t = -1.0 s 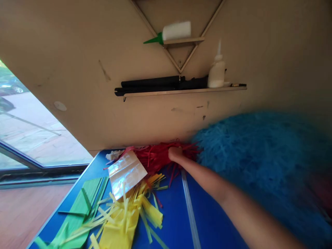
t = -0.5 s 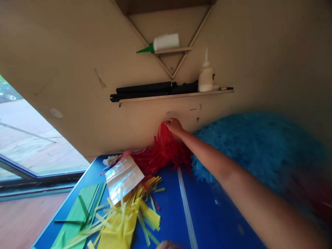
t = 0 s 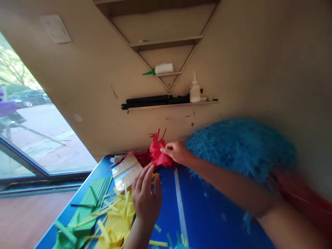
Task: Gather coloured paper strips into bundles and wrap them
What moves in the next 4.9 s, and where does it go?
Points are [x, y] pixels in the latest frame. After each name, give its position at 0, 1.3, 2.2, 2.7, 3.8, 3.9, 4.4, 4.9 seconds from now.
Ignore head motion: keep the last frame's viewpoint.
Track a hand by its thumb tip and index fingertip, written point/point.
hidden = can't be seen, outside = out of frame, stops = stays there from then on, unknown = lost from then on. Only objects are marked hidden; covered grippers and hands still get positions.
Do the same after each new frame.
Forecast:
red fringed paper bundle: [159, 152] [183, 208] [189, 213] [187, 213] [190, 211] [190, 212] [191, 210] [190, 209]
left hand: [158, 177]/[156, 167] [170, 226]/[179, 215] [184, 229]/[191, 228] [178, 210]/[178, 215] [187, 224]/[188, 224] [186, 223]/[188, 222] [186, 219]/[185, 218] [181, 213]/[182, 219]

